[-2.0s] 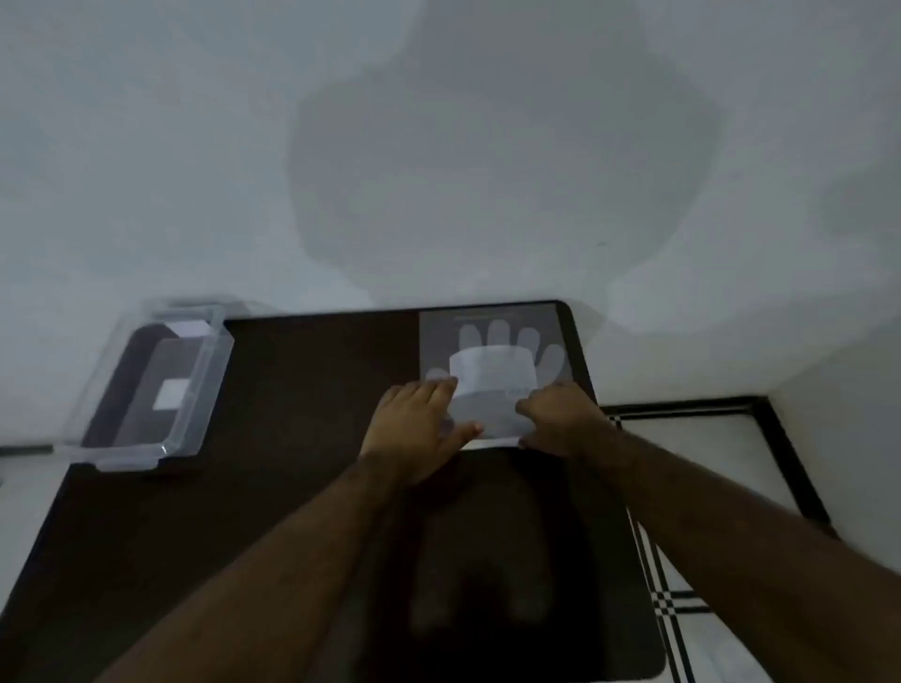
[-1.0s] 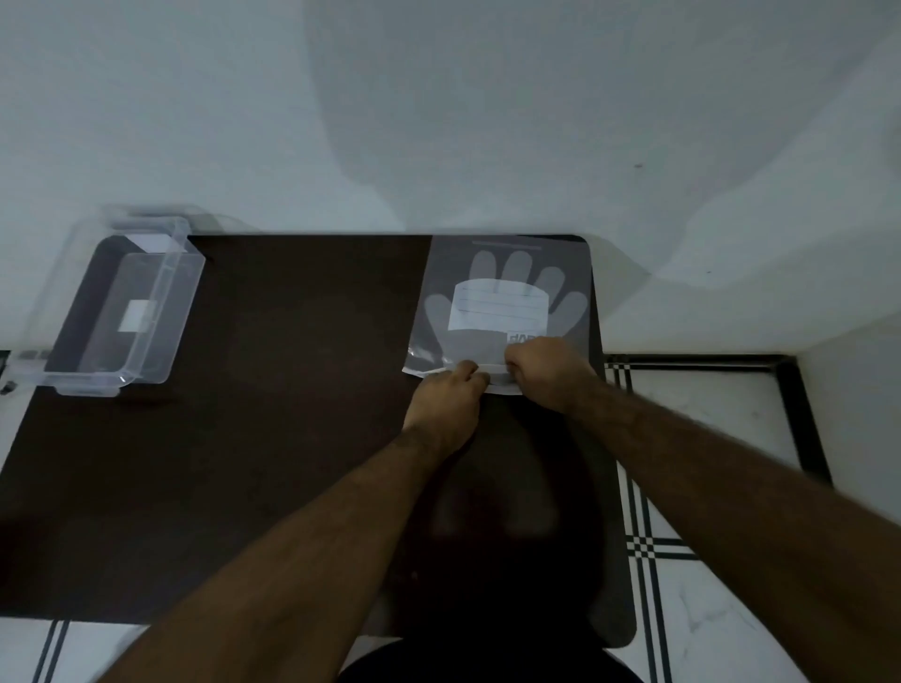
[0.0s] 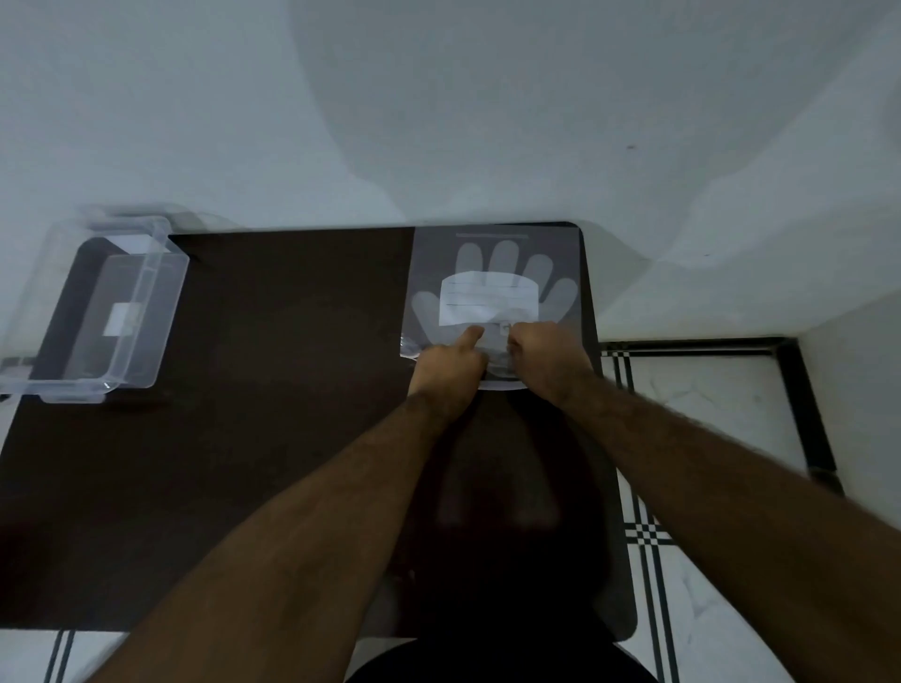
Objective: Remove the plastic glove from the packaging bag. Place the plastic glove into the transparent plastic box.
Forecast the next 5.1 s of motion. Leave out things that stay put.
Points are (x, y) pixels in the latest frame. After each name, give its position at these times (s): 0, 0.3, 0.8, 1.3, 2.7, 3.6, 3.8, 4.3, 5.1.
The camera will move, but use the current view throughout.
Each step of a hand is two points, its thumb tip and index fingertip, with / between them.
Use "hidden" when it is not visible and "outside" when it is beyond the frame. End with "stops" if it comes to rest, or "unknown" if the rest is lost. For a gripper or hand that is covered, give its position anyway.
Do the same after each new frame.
clear plastic glove: (493, 304) (490, 301) (481, 360) (470, 463) (449, 498) (453, 496) (452, 496) (445, 489) (474, 465)
clear plastic glove: hidden hidden hidden hidden hidden hidden hidden (423, 519) (467, 494)
flat plastic packaging bag with white label: (491, 303) (490, 297) (493, 303) (483, 311) (456, 346) stops
left hand: (477, 369)/(474, 369) (474, 364)/(476, 354) (465, 431)/(470, 419) (430, 553)/(436, 536) (320, 594)/(329, 576) (388, 555)/(396, 551) (392, 555)/(401, 559) (341, 550)/(341, 534) (407, 584)/(416, 565)
right hand: (508, 347)/(516, 353) (485, 310)/(497, 306) (489, 325)/(497, 310) (485, 372)/(488, 340) (371, 573)/(382, 563) (396, 553)/(395, 560) (401, 554)/(400, 561) (441, 544)/(439, 548) (508, 466)/(504, 471)

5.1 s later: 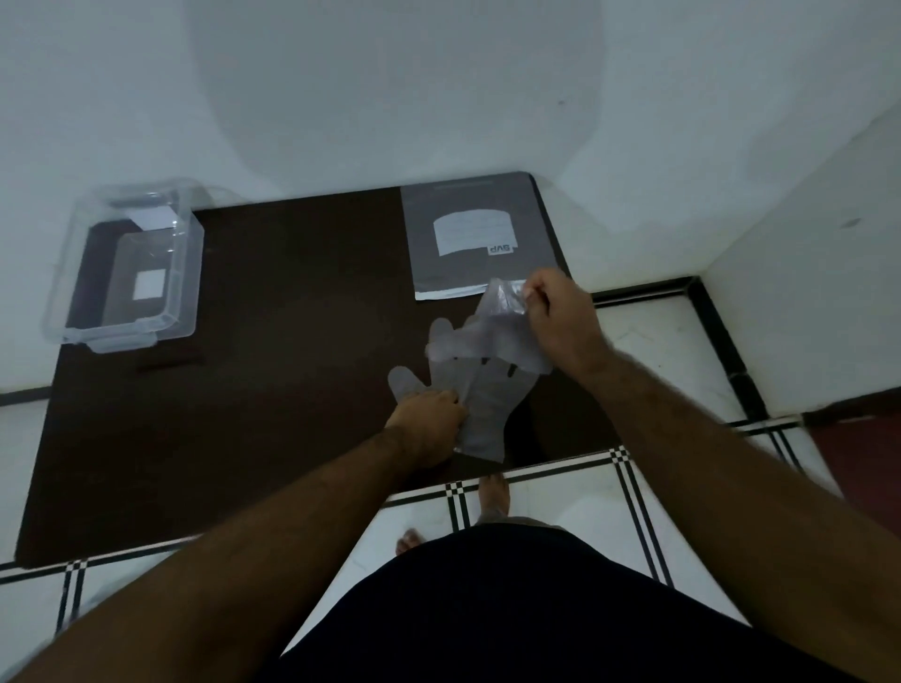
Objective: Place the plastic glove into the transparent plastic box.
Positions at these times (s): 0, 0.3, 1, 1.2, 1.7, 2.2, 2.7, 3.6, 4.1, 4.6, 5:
clear plastic glove: (496, 328) (511, 293) (459, 208) (411, 188) (207, 181) (52, 137) outside (102, 239) (121, 262) (22, 166) (32, 170)
left hand: (459, 429)/(461, 421) (465, 343)/(459, 345) (403, 148)/(410, 118) (332, 137)/(337, 116) (95, 141)/(97, 145) outside outside (78, 287)/(73, 292) (95, 306)/(97, 305) outside (10, 209)/(12, 214)
right hand: (530, 292)/(527, 299) (534, 229)/(529, 234) (434, 148)/(441, 105) (415, 141)/(410, 111) (192, 110)/(191, 99) (34, 71)/(36, 68) outside (132, 267)/(152, 275) (152, 299)/(152, 302) (20, 127)/(39, 131) (75, 203)/(88, 206)

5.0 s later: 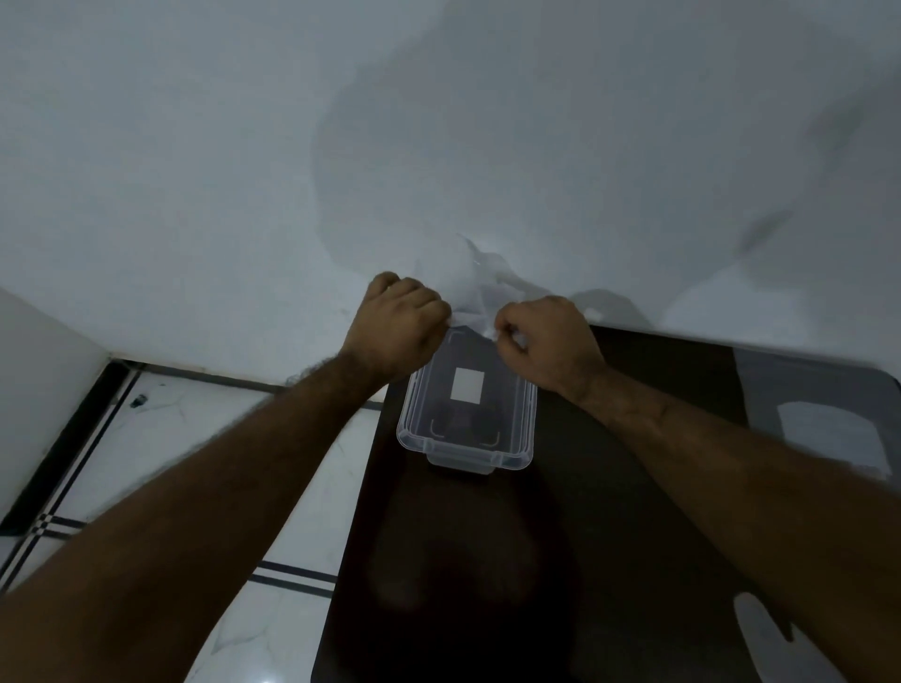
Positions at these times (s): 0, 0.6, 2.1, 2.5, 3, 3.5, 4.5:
clear plastic glove: (474, 289) (475, 371) (484, 378) (492, 383) (489, 379) (472, 377) (475, 383)
left hand: (440, 320)/(432, 321) (437, 397)/(432, 392) (455, 371)/(471, 354) (476, 371)/(494, 352) (472, 361)/(483, 336) (441, 395)/(443, 388) (474, 424)/(492, 410)
right hand: (502, 331)/(505, 333) (499, 410)/(499, 414) (476, 428)/(477, 420) (481, 430)/(476, 426) (477, 428)/(477, 414) (499, 400)/(498, 390) (540, 419)/(524, 411)

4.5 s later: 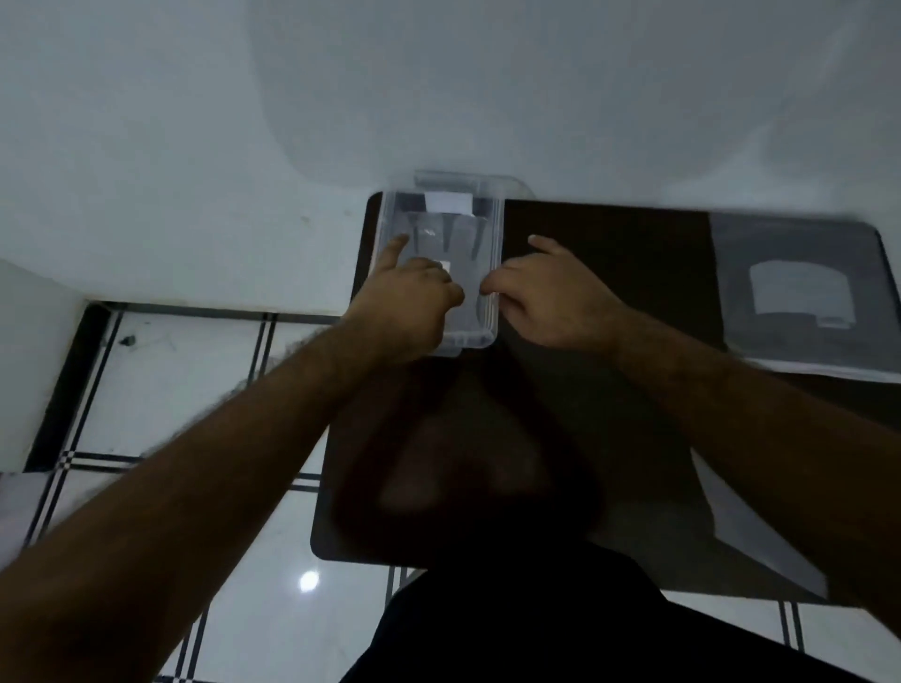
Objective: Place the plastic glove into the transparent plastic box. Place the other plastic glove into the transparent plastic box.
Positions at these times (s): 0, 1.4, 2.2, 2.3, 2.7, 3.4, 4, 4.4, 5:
clear plastic glove: (753, 528) (825, 570) (601, 369) (561, 336) (458, 223) (448, 173) (449, 252) (444, 266) (439, 268)
left hand: (435, 312)/(454, 298) (791, 563)/(805, 559) (540, 321)/(543, 323) (495, 278)/(499, 287) (387, 147)/(393, 151) (383, 228)/(393, 223) (408, 282)/(404, 285) (400, 301)/(400, 297) (421, 323)/(400, 312)
right hand: (501, 300)/(486, 295) outside (636, 338)/(628, 308) (590, 285)/(580, 266) (477, 135)/(470, 133) (472, 218)/(464, 214) (478, 288)/(472, 287) (469, 313)/(461, 304) (447, 325)/(441, 306)

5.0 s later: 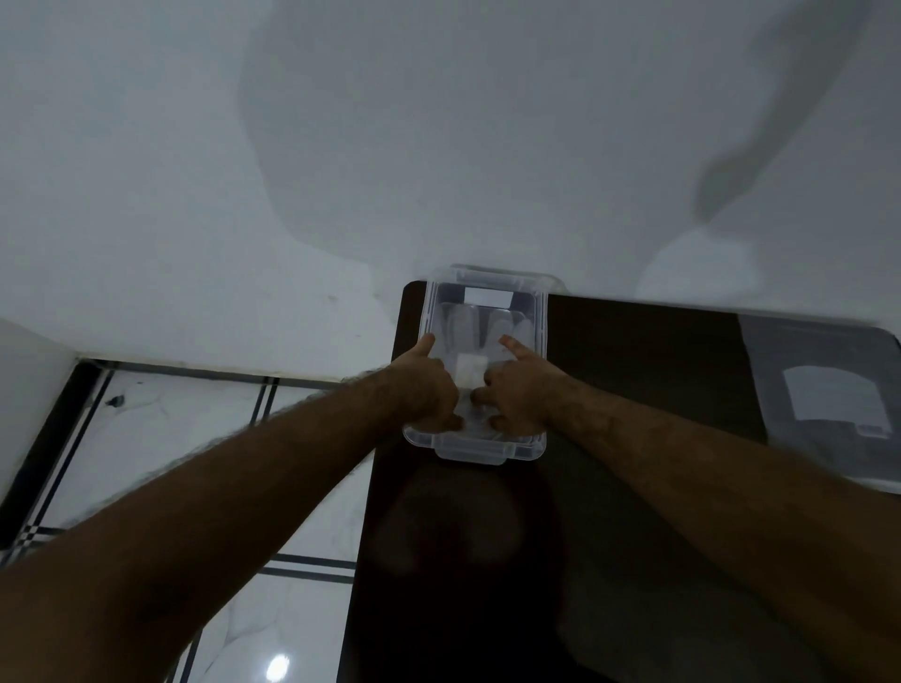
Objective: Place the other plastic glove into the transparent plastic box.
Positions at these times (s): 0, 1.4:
left hand: (461, 421)/(434, 405) (476, 367)/(490, 352)
right hand: (485, 421)/(475, 398) (500, 400)/(490, 388)

